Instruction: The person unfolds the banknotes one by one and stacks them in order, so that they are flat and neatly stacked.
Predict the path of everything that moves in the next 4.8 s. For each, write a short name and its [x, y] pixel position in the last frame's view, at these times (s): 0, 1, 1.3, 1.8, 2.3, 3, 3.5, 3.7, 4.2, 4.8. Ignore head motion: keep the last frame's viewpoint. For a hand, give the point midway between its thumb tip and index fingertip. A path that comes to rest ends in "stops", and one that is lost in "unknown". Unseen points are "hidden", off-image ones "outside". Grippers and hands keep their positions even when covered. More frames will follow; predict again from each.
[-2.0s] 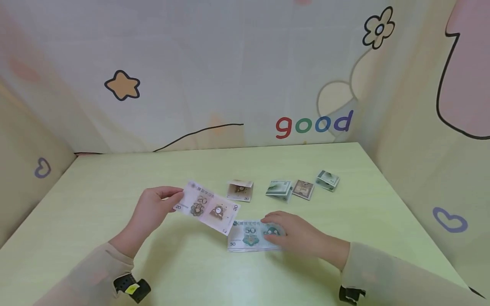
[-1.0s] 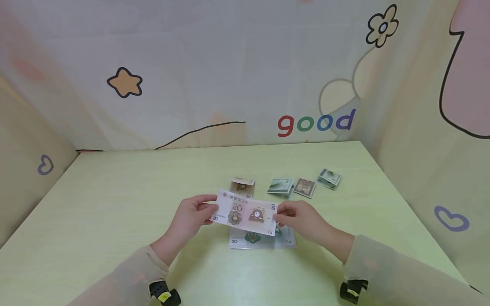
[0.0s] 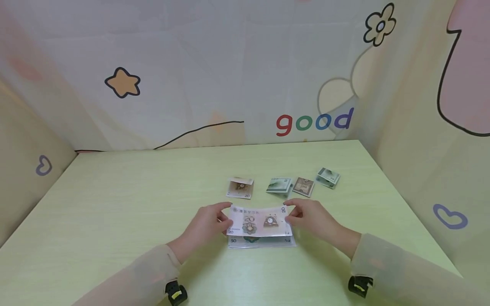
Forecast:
pinkish 20 banknote: [260, 222] [262, 229] stops
pinkish 20 banknote: [240, 188] [240, 188] [240, 188] [240, 188] [240, 188] [242, 188] [241, 189] [238, 192] [226, 189] [231, 184]
left hand: [236, 209] [239, 223] [240, 220] [239, 220] [239, 220] [241, 181] [238, 182] [235, 179] [217, 173] [212, 174]
right hand: [285, 208] [283, 223] [287, 227] [276, 230] [275, 233] [275, 233] [275, 233] [275, 233] [272, 231] [268, 209]

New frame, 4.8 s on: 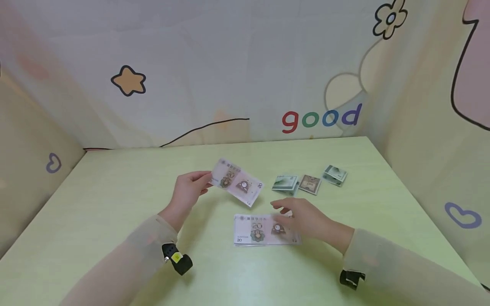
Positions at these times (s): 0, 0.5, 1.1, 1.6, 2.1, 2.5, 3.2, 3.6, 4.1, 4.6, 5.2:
pinkish 20 banknote: [237, 182] [249, 186] [258, 193] [263, 202] [264, 210] [267, 220] [269, 226] [269, 227] [266, 230] stops
left hand: [217, 172] [226, 178] [233, 187] [237, 200] [239, 211] [239, 224] [240, 229] [249, 227] [266, 241] stops
right hand: [274, 207] [276, 196] [285, 195] [290, 199] [292, 204] [290, 207] [289, 221] [290, 228] [290, 227] [301, 184] [296, 182]

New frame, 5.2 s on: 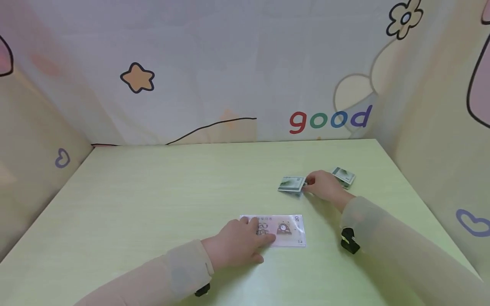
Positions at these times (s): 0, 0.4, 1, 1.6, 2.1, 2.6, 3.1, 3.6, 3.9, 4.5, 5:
green 2 banknote: [292, 185] [292, 188] [281, 191] [277, 200] [271, 205] [271, 215] [273, 224] [273, 229] [273, 233] [274, 235] [275, 238]
left hand: [270, 243] [272, 242] [273, 198] [277, 197] [259, 197] [249, 208] [248, 218] [247, 223] [248, 226] [249, 222] [266, 229]
right hand: [303, 183] [301, 181] [292, 183] [279, 194] [288, 194] [294, 202] [296, 211] [296, 216] [296, 219] stops

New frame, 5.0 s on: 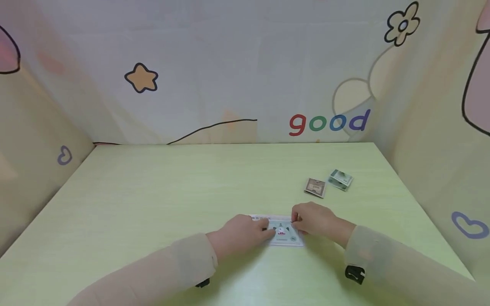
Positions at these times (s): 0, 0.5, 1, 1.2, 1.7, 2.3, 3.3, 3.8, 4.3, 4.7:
green 2 banknote: [341, 179] [337, 177] [338, 178] [340, 180] [347, 175] [318, 195] [281, 217] [273, 218] [272, 228] [272, 229]
left hand: [265, 229] [264, 229] [264, 229] [264, 229] [268, 229] [270, 210] [263, 194] [249, 209] [246, 222] [246, 223]
right hand: [294, 220] [333, 177] [339, 180] [346, 172] [352, 158] [316, 171] [285, 206] [293, 208] [290, 215] [290, 216]

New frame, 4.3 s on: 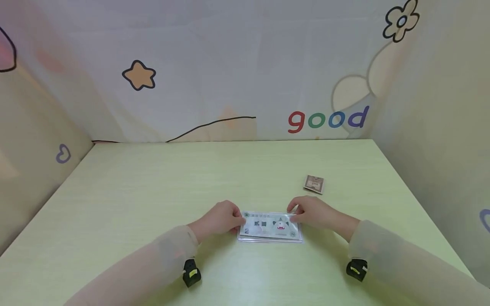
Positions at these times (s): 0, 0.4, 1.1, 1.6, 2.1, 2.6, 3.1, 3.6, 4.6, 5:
small brown banknote: [314, 184] [314, 184] [314, 184] [313, 184] [312, 181] [314, 189] [316, 180] [304, 184] [272, 217] [272, 212]
left hand: [244, 219] [245, 221] [263, 225] [263, 223] [265, 224] [266, 225] [268, 224] [270, 201] [274, 199] [262, 194]
right hand: [288, 212] [288, 213] [289, 213] [314, 181] [312, 180] [314, 184] [316, 178] [302, 179] [273, 198] [281, 203]

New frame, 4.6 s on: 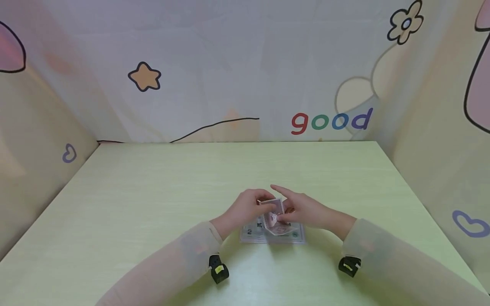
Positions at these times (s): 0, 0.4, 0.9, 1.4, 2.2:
small brown banknote: [275, 218] [275, 212] [271, 222] [271, 227] [272, 227]
left hand: [276, 200] [265, 194] [253, 217] [253, 219] [257, 235]
right hand: [275, 199] [284, 204] [287, 212] [284, 216] [286, 227]

